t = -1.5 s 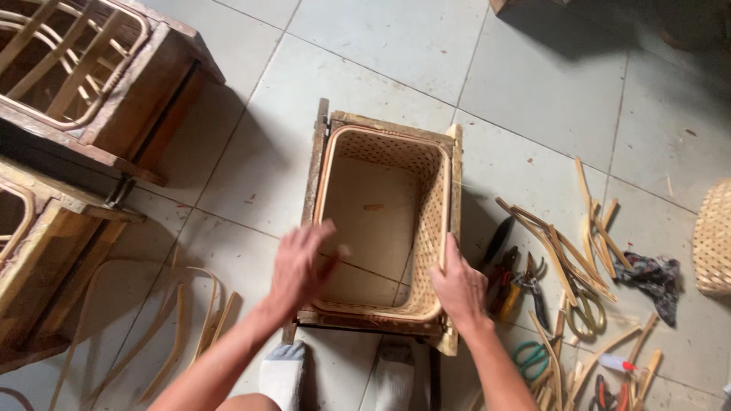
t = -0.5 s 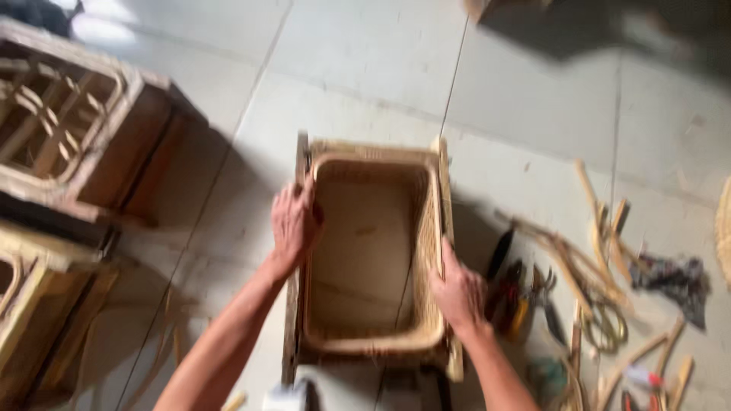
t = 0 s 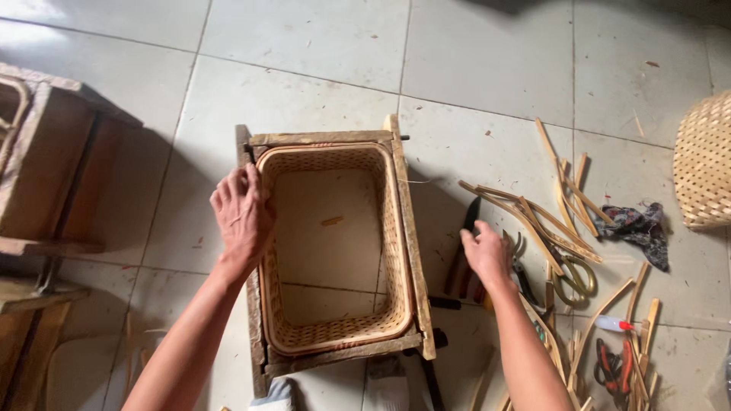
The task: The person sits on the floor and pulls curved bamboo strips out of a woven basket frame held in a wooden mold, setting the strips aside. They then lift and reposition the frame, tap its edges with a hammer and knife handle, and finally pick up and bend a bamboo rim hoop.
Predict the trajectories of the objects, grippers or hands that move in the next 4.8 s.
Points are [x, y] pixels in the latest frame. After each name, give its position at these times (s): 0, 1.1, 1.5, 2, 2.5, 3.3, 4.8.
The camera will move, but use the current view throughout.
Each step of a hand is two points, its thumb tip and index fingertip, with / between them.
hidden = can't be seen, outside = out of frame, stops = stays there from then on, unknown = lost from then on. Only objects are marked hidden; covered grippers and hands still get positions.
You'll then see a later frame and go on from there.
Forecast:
wooden box mold: [335, 251] [338, 242] [337, 245] [335, 245] [337, 253] [328, 195] [341, 205]
woven bamboo basket frame: [333, 249] [338, 241] [335, 241] [334, 243] [337, 255] [327, 181] [339, 200]
dark-bladed knife: [466, 234] [466, 234] [466, 234] [466, 234] [466, 234] [466, 234] [377, 333]
left hand: [264, 194]/[249, 163] [260, 192]/[250, 156] [262, 195]/[249, 157] [207, 149]/[217, 164] [219, 133]/[242, 144] [261, 316]/[261, 315] [286, 337]/[265, 300]
right hand: [465, 232]/[477, 222] [398, 216]/[402, 181] [397, 223]/[400, 190] [427, 147]/[414, 157] [402, 117]/[376, 132] [394, 310]/[394, 307] [411, 355]/[396, 325]

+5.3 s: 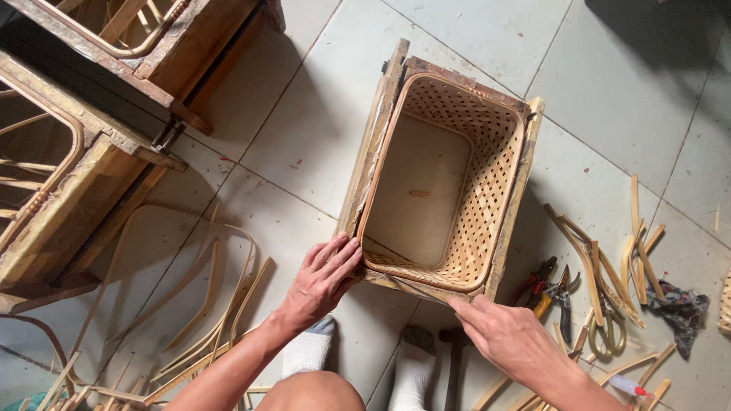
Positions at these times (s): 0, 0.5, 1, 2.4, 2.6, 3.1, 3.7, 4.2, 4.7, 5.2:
wooden box mold: [440, 183] [439, 184] [439, 182] [439, 192] [436, 195] [432, 195] [437, 206] [432, 210] stops
woven bamboo basket frame: [441, 183] [445, 181] [443, 182] [430, 186] [429, 187] [425, 189] [426, 198] [425, 194] [449, 199] [463, 176]
dark-bladed knife: [440, 298] [425, 295] [450, 302] [540, 349] [527, 339] [553, 305] stops
left hand: [355, 278]/[359, 250] [356, 278]/[362, 250] [358, 284]/[362, 254] [381, 281]/[379, 270] [379, 278]/[378, 266] [375, 275]/[370, 267] [382, 283]/[378, 274] [379, 289]/[375, 280] [381, 274]/[363, 227] [337, 237]/[326, 193]
right hand: [464, 327]/[449, 296] [456, 323]/[445, 294] [477, 335]/[464, 301] [520, 356]/[524, 331] [509, 343]/[510, 335] [453, 274]/[489, 247] [472, 277]/[490, 248] [465, 274]/[484, 245] [496, 275]/[514, 248] [568, 300]/[550, 266]

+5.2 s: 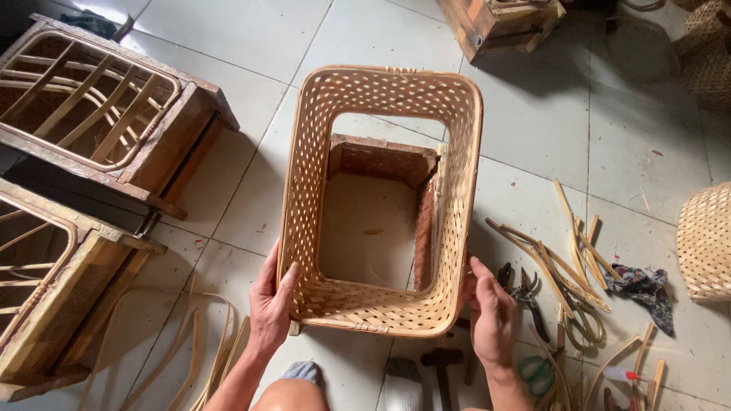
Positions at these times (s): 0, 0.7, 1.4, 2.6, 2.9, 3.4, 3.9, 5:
woven bamboo basket frame: [379, 200] [270, 116] [303, 47] [313, 84] stops
left hand: [293, 271]/[280, 239] [212, 219]/[204, 195] [272, 76]/[255, 61] [279, 247]/[275, 227] [314, 346]/[293, 306] [314, 318]/[305, 291] [308, 338]/[297, 314] [335, 220]/[305, 186]
right hand: [491, 281]/[478, 259] [484, 281]/[478, 265] [449, 310]/[442, 297] [457, 304]/[463, 285] [420, 375]/[442, 351] [424, 343]/[440, 351] [425, 340]/[437, 337] [430, 261]/[450, 244]

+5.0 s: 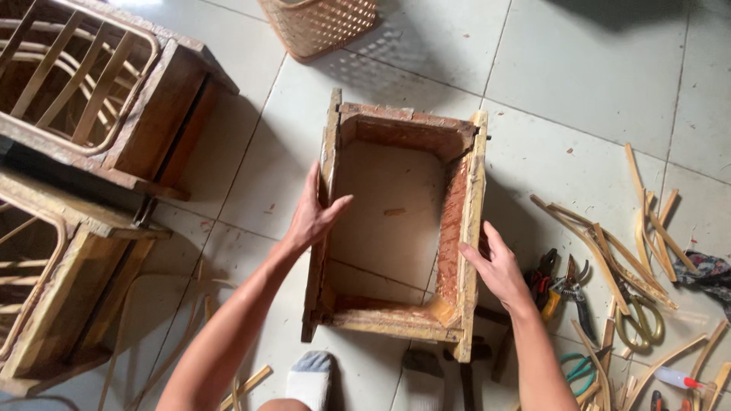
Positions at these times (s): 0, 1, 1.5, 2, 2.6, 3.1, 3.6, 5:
wooden box mold: [396, 226] [384, 243] stops
left hand: [350, 199]/[315, 158] [376, 149]/[348, 131] [381, 153]/[352, 130] [384, 147]/[354, 127] [389, 152]/[357, 131] [212, 115]/[234, 116] [281, 154]/[283, 154] [339, 119]/[302, 116]
right hand: [462, 245]/[487, 222] [447, 237]/[477, 209] [449, 238]/[476, 212] [448, 238]/[474, 213] [450, 203]/[478, 179] [550, 183]/[528, 178] [506, 187]/[492, 185] [486, 171]/[465, 179]

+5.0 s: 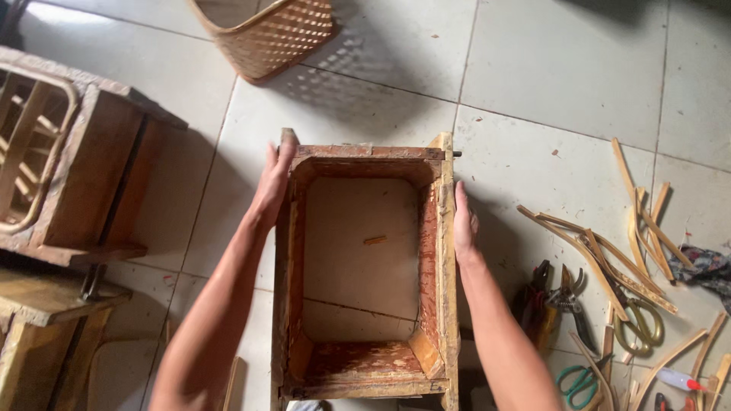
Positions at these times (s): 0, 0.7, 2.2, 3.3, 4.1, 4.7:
wooden box mold: [368, 272] [363, 273] [344, 271] stops
left hand: [300, 146]/[263, 140] [297, 141]/[293, 152] [277, 139]/[279, 145] [279, 139]/[277, 148] [276, 141]/[271, 150] [275, 145]/[269, 147]
right hand: [467, 182]/[445, 188] [452, 159]/[428, 162] [439, 164]/[422, 162] [435, 160]/[422, 156] stops

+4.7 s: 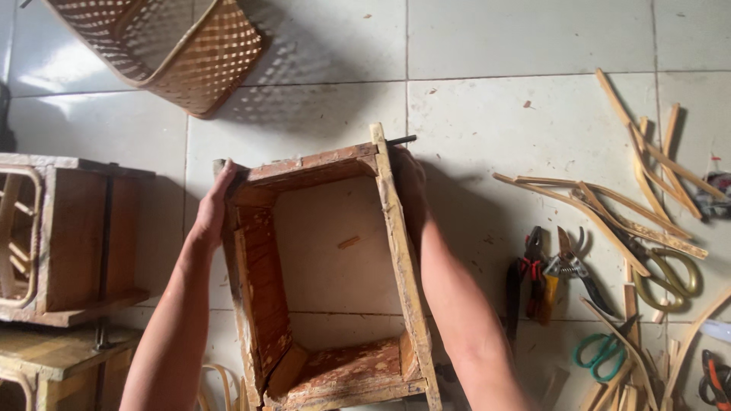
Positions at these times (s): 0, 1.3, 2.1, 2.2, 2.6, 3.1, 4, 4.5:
wooden box mold: [326, 280] [352, 240] [331, 242] [330, 240] [322, 242] [326, 236] [330, 231] [337, 229]
left hand: [229, 169]/[236, 169] [308, 370]/[298, 350] [320, 372]/[313, 365] [318, 370]/[311, 362] [313, 362]/[303, 352] [311, 352]/[303, 344] [316, 352]/[310, 338] [312, 355]/[306, 346]
right hand: [395, 143]/[381, 141] [439, 351]/[453, 337] [455, 365]/[453, 346] [463, 365]/[455, 350] [452, 362]/[445, 340] [446, 360]/[443, 343] [458, 348]/[450, 329] [466, 351]/[461, 330]

